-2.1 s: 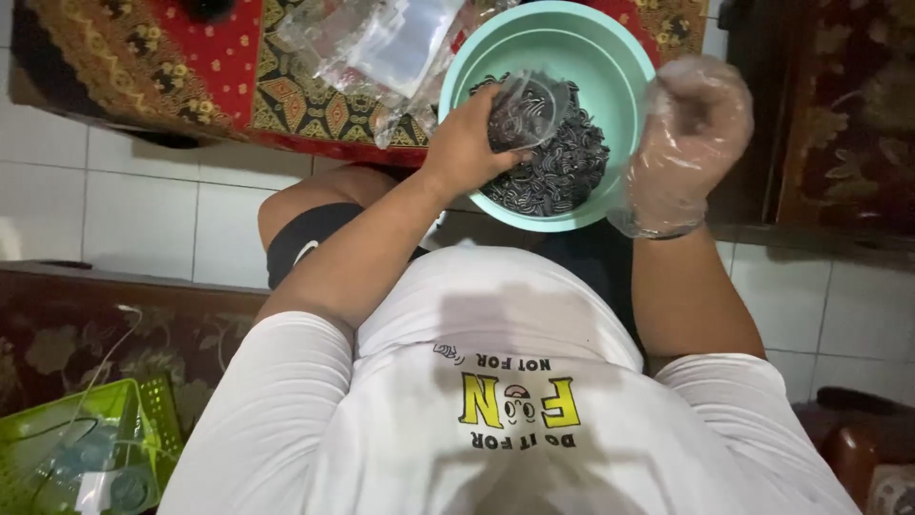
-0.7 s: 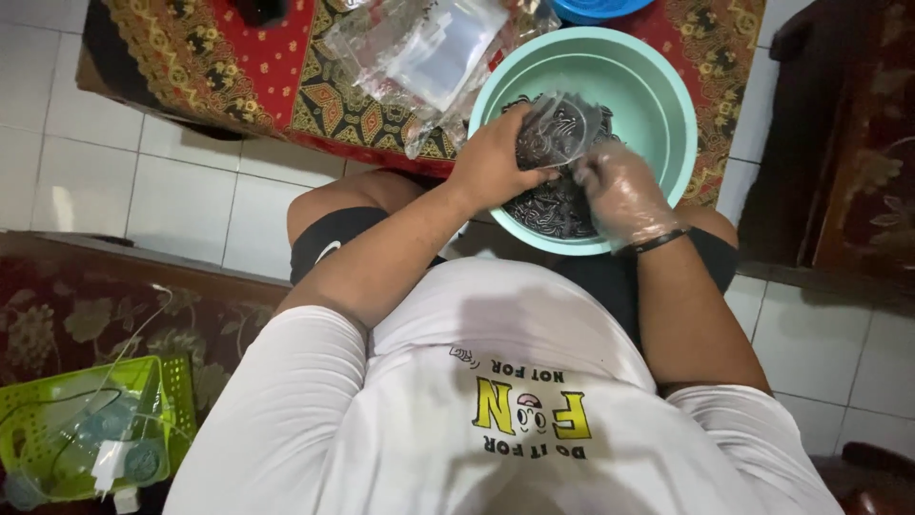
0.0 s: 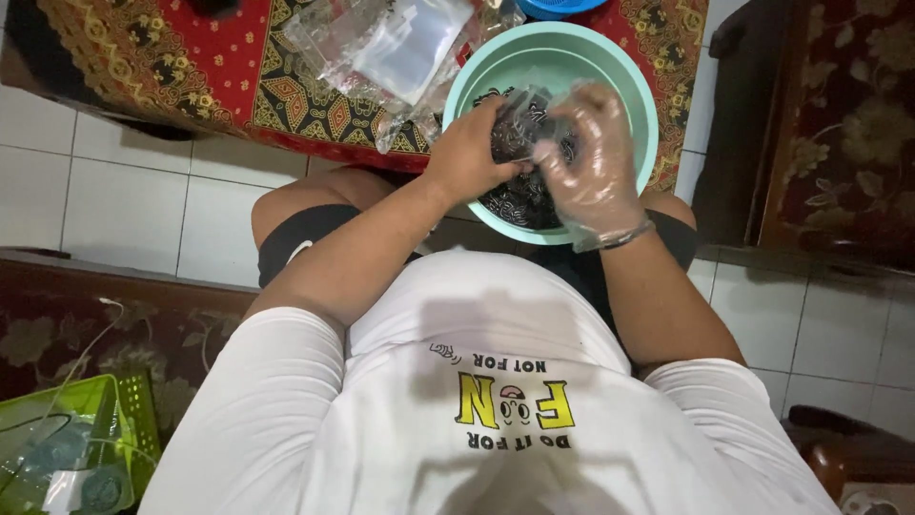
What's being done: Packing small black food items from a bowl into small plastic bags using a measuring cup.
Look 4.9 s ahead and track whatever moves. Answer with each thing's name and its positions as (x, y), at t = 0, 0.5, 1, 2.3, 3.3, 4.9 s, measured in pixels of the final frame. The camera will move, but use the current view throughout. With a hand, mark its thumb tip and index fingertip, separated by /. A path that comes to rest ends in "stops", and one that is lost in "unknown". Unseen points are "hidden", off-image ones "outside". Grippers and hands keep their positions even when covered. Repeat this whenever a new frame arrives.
clear plastic bag of black striped snacks: (522, 126) (557, 105) (548, 129) (507, 123) (509, 115) (519, 123)
left hand: (536, 172)/(510, 105) (530, 157)/(486, 82) (496, 117)/(497, 126) (528, 166)/(492, 97) (522, 154)/(491, 96) (525, 163)/(502, 97)
right hand: (537, 142)/(548, 114) (596, 124)/(618, 88) (578, 164)/(584, 174) (604, 139)/(600, 115) (561, 166)/(546, 173) unknown

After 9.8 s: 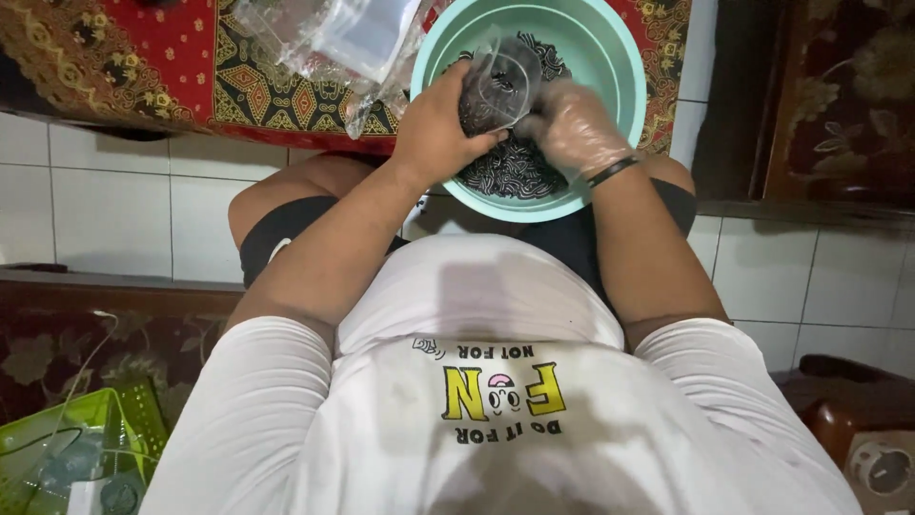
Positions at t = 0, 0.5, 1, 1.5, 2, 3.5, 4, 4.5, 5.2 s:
right hand: (519, 125)/(521, 115) (525, 132)/(524, 136) (542, 56)/(538, 46) (546, 55)/(541, 60) (511, 112)/(509, 92) (583, 65)/(594, 55) (558, 64)/(549, 67) (514, 166)/(517, 174) (529, 65)/(535, 62)

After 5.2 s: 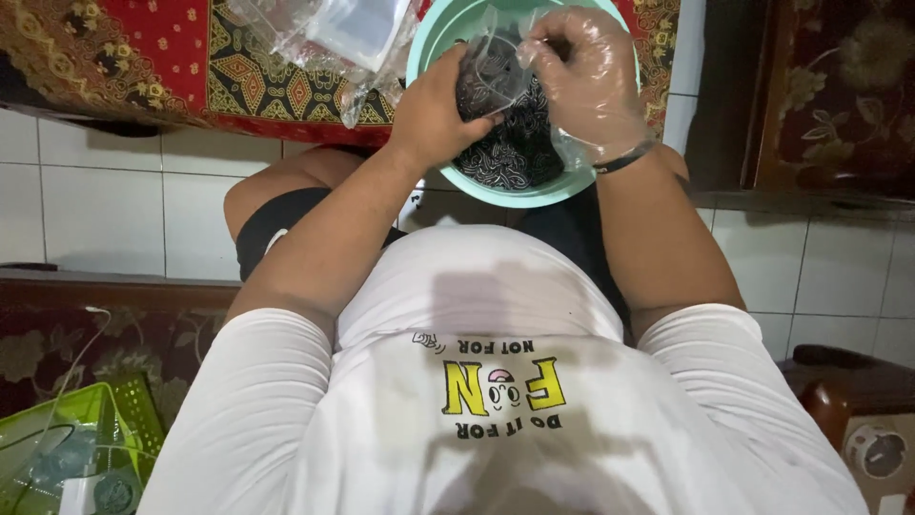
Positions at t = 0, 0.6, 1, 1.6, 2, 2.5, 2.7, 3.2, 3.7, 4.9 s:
right hand: (526, 44)/(532, 41) (533, 104)/(521, 98) (510, 162)/(508, 158) (561, 57)/(564, 43) (547, 42)/(546, 26) (545, 30)/(555, 14) (562, 20)/(576, 10) (533, 123)/(538, 111) (541, 133)/(544, 133) (495, 176)/(500, 163)

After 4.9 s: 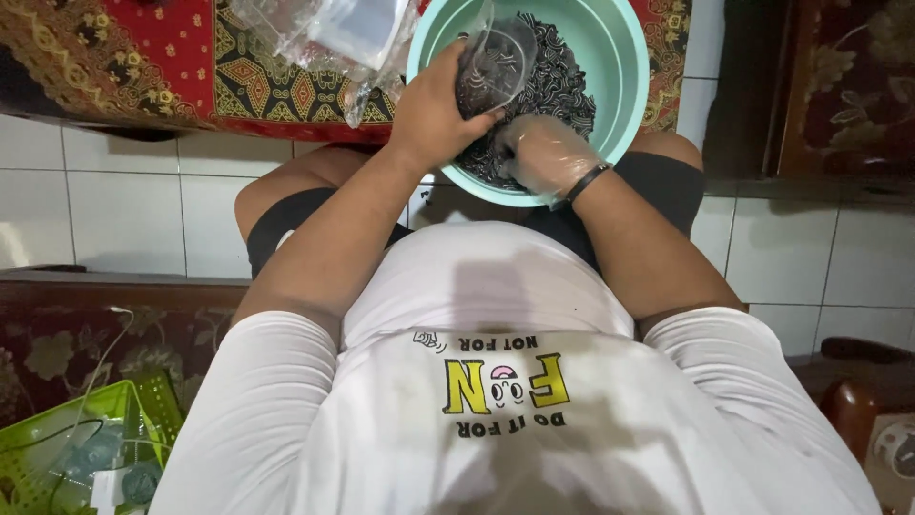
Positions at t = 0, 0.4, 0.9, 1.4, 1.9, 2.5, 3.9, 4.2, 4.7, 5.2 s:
right hand: (497, 173)/(503, 160) (507, 149)/(514, 144) (519, 130)/(513, 134) (568, 43)/(564, 39) (518, 125)/(512, 93) (516, 136)/(511, 128) outside (568, 20)/(552, 7) (519, 154)/(534, 146) (533, 113)/(532, 112)

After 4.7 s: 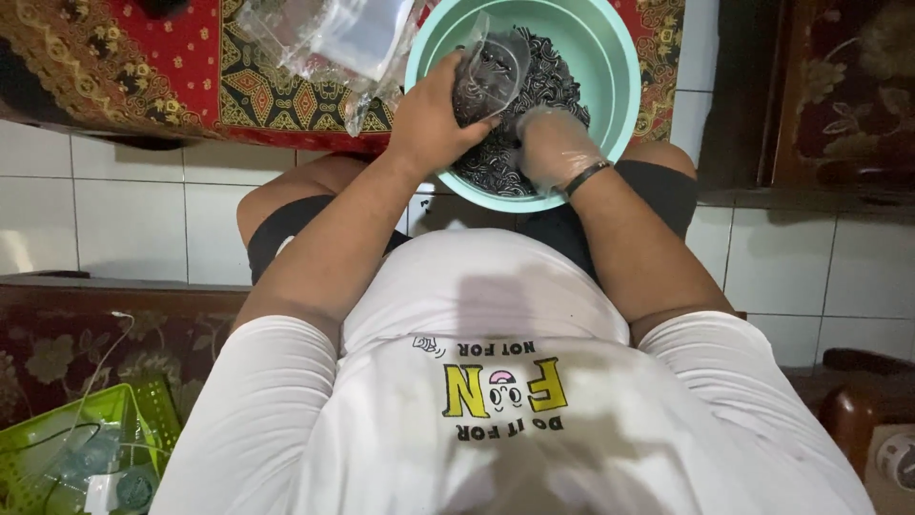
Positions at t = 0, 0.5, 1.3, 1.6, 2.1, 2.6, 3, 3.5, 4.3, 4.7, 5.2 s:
clear plastic bag of black striped snacks: (489, 74) (489, 74) (486, 78) (487, 78) (489, 74) (490, 76) (490, 78) (490, 73) (469, 79) (482, 80) (479, 82)
right hand: (514, 161)/(530, 153) (527, 120)/(526, 120) (523, 64)/(512, 50) (527, 57)/(514, 47) (535, 78)/(527, 72) (507, 164)/(527, 164) (523, 165)/(521, 166) (516, 168)/(509, 163) (526, 120)/(524, 116) (542, 52)/(549, 38) (518, 70)/(508, 60)

